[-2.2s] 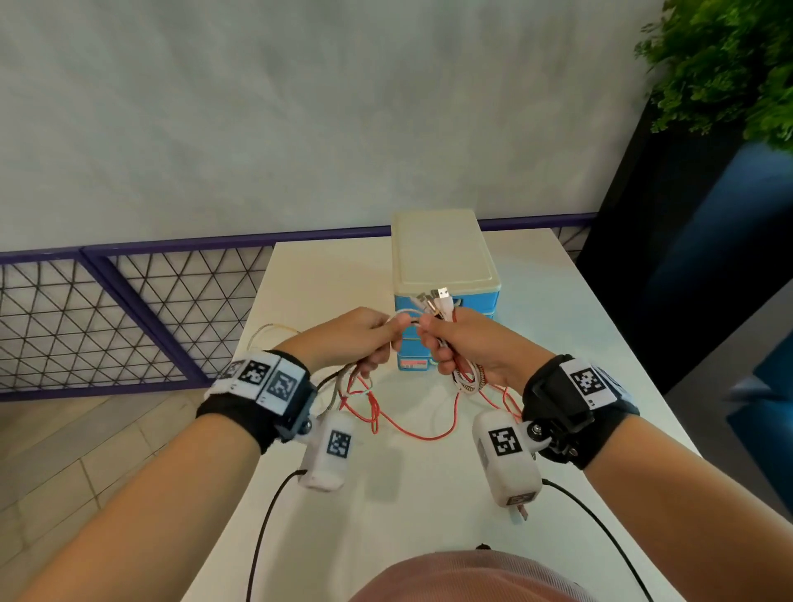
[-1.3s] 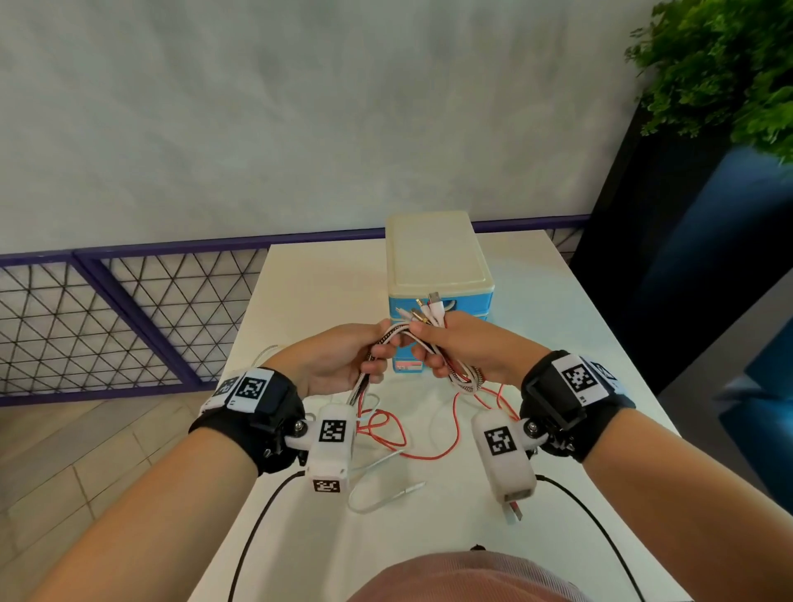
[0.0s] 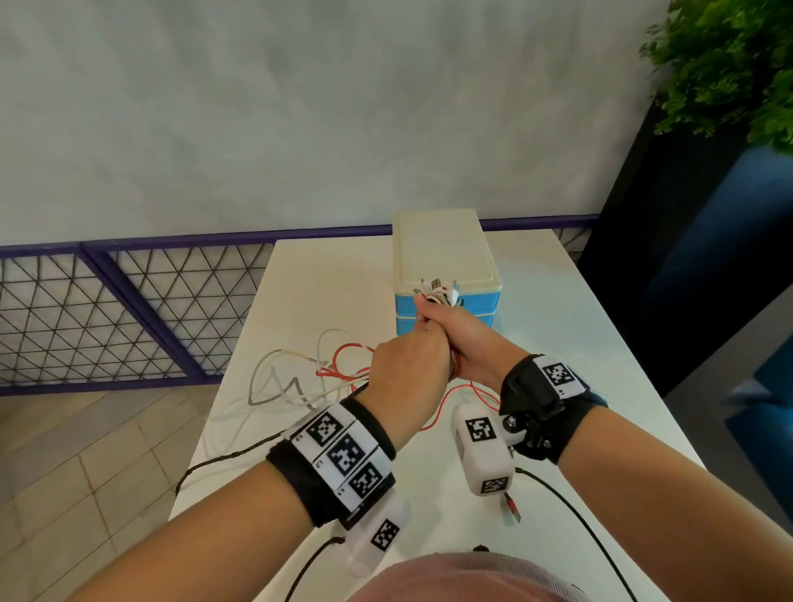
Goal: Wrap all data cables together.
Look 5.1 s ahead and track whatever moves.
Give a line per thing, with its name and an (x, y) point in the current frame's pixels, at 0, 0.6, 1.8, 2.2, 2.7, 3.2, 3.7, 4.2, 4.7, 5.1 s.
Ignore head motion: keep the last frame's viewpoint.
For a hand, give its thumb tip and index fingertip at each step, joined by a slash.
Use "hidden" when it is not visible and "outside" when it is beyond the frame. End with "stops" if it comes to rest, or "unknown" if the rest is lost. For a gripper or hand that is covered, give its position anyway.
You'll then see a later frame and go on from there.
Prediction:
bundle of red, white and black data cables: (446, 330) (445, 330) (450, 318) (472, 308) (485, 294) (446, 314) (469, 300) (492, 296) (508, 295) (490, 323)
left hand: (432, 346)/(431, 327) (425, 349)/(425, 334) (430, 397)/(431, 383) (384, 338)/(388, 346) (348, 378)/(355, 380) (453, 361)/(441, 324) (442, 342)/(430, 388) (388, 336)/(417, 369) (395, 348)/(402, 362) (408, 355)/(408, 368)
right hand: (411, 297)/(422, 323) (405, 314)/(397, 312) (461, 241)/(462, 264) (483, 236)/(483, 259) (504, 221)/(503, 241) (443, 244)/(444, 264) (494, 227)/(493, 252) (515, 218)/(514, 241) (530, 222)/(528, 245) (458, 270)/(466, 287)

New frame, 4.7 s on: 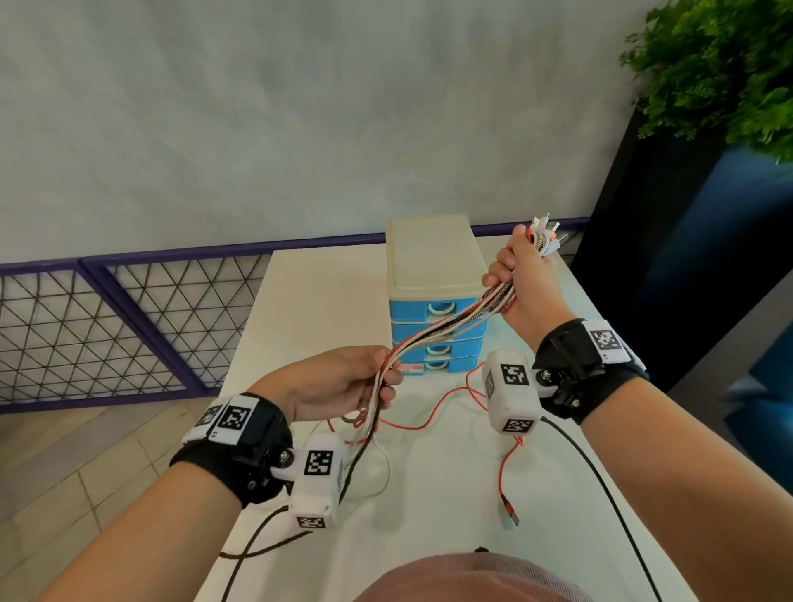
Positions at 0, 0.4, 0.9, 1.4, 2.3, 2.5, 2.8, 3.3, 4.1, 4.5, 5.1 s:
bundle of red, white and black data cables: (497, 297) (480, 325) (437, 357) (440, 365) (476, 317) (478, 304) (477, 304) (467, 279) (489, 233) (502, 233) (452, 271)
left hand: (389, 352)/(396, 365) (401, 358)/(402, 371) (399, 328)/(399, 320) (403, 330)/(386, 319) (347, 332)/(356, 332) (356, 349)/(354, 351) (359, 371)/(348, 349) (349, 356)/(322, 345) (276, 380)/(274, 393) (268, 406)/(283, 398) (339, 374)/(344, 354)
right hand: (516, 225)/(515, 248) (449, 274)/(456, 290) (405, 321)/(381, 341) (399, 352)/(391, 350) (459, 296)/(456, 294) (461, 277)/(462, 278) (461, 275)/(462, 274) (448, 245)/(455, 243) (476, 194)/(481, 194) (493, 192)/(496, 190) (435, 231)/(441, 232)

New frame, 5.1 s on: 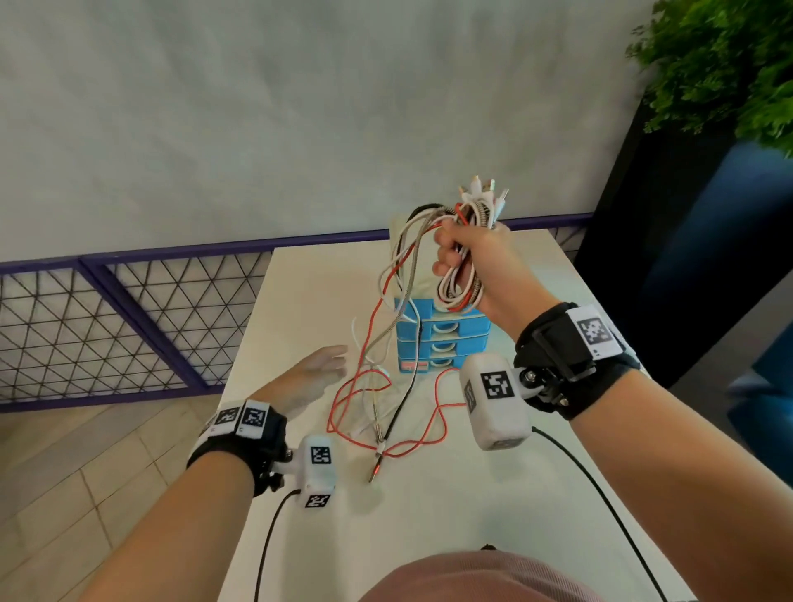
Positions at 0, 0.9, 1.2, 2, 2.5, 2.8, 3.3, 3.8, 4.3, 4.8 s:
bundle of red, white and black data cables: (460, 268) (467, 275) (459, 293) (474, 303) (467, 307) (453, 325) (467, 335) (474, 336) (455, 343) (455, 339)
left hand: (344, 372)/(349, 352) (315, 330)/(329, 342) (385, 386)/(364, 392) (331, 298)/(347, 300) (328, 314)/(338, 321) (397, 265)/(409, 281) (413, 294)/(402, 326) (402, 339)/(392, 366) (439, 323)/(427, 340) (447, 336)/(457, 298)
right hand: (443, 227)/(449, 229) (437, 241)/(449, 240) (419, 256)/(434, 256) (441, 279)/(439, 281) (434, 283)/(432, 285) (417, 302)/(418, 312) (422, 315)/(425, 324) (439, 317)/(434, 320) (434, 277)/(421, 324) (427, 286)/(407, 307)

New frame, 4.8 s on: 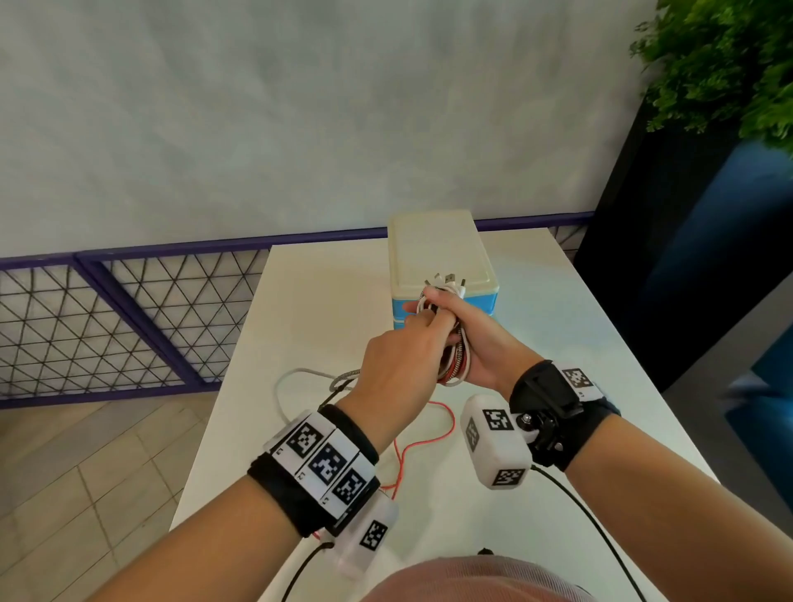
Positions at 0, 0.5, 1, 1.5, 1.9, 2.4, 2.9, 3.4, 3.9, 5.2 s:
bundle of red, white and black data cables: (452, 343) (455, 317) (460, 320) (492, 311) (458, 324) (467, 338) (445, 359) (442, 369) (466, 340) (452, 345)
left hand: (445, 339)/(455, 301) (461, 336)/(445, 370) (447, 389)/(444, 394) (401, 363)/(404, 404) (442, 331)/(450, 389) (411, 356)/(407, 380) (418, 342)/(423, 340) (408, 354)/(393, 326) (375, 325)/(373, 361) (447, 355)/(444, 326)
right hand: (425, 289)/(404, 310) (436, 277)/(439, 298) (464, 243)/(470, 270) (491, 241)/(499, 264) (440, 256)/(454, 280) (429, 289)/(447, 304) (414, 320)/(391, 335) (390, 354)/(388, 362) (429, 318)/(429, 313) (417, 304)/(411, 322)

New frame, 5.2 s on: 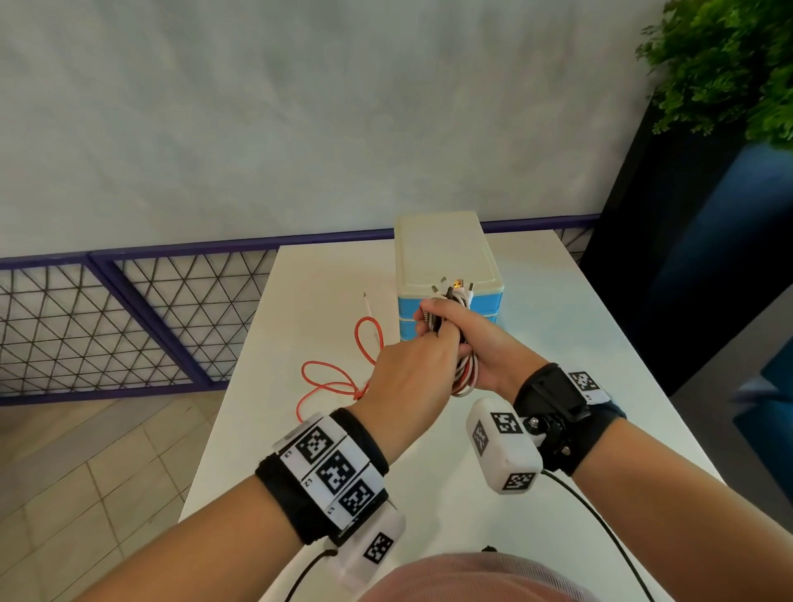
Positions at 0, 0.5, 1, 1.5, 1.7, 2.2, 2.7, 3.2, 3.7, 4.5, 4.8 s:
bundle of red, white and black data cables: (457, 341) (458, 328) (458, 333) (462, 339) (461, 341) (462, 325) (469, 333) (489, 327) (501, 315) (477, 312) (451, 311)
left hand: (452, 351)/(449, 323) (464, 329)/(449, 332) (466, 341)/(452, 337) (455, 348)/(451, 319) (445, 350)/(442, 318) (456, 369)/(443, 374) (444, 392)/(449, 412) (418, 372)/(434, 398) (360, 357)/(369, 361) (339, 383)/(328, 384) (439, 338)/(439, 339)
right hand: (423, 301)/(417, 318) (447, 268)/(422, 302) (455, 263)/(437, 316) (416, 304)/(430, 323) (425, 305)/(431, 326) (445, 277)/(443, 292) (457, 284)/(474, 313) (478, 281)/(490, 300) (492, 269)/(500, 286) (451, 263)/(468, 276) (428, 271)/(439, 289)

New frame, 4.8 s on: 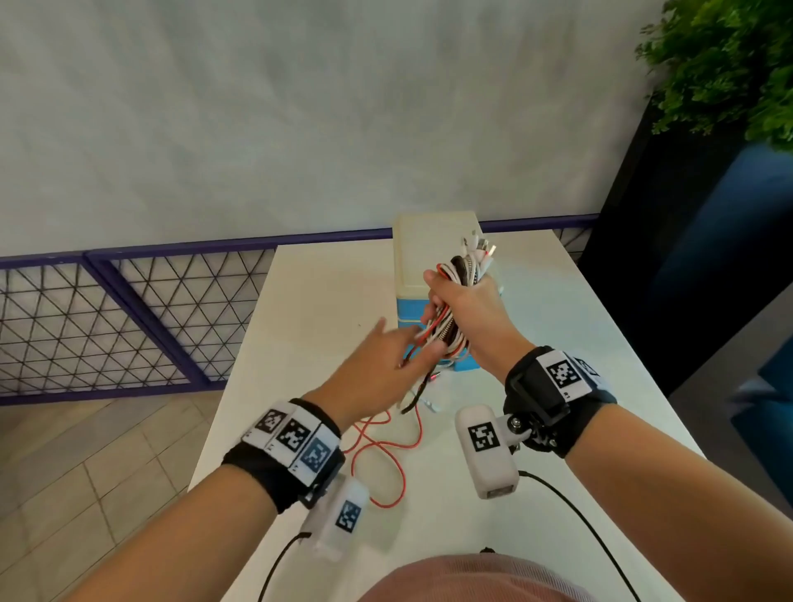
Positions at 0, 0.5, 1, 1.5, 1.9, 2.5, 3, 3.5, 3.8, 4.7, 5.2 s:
bundle of red, white and black data cables: (450, 313) (491, 310) (452, 354) (431, 365) (441, 369) (481, 319) (465, 312) (466, 318) (457, 321) (492, 301) (458, 342)
left hand: (438, 340)/(438, 341) (408, 355)/(410, 394) (406, 330)/(396, 343) (418, 296)/(417, 309) (398, 296)/(394, 329) (356, 341)/(366, 359) (449, 323)/(429, 323) (396, 307)/(412, 324) (432, 316)/(442, 318) (426, 390)/(431, 412) (430, 328)/(421, 321)
right hand: (427, 272)/(438, 291) (482, 257)/(494, 268) (413, 327)/(412, 334) (396, 348)/(386, 350) (406, 368)/(400, 362) (464, 301)/(459, 297) (449, 278)/(446, 280) (435, 289)/(441, 285) (429, 276)/(444, 280) (479, 268)/(478, 272) (421, 327)/(420, 322)

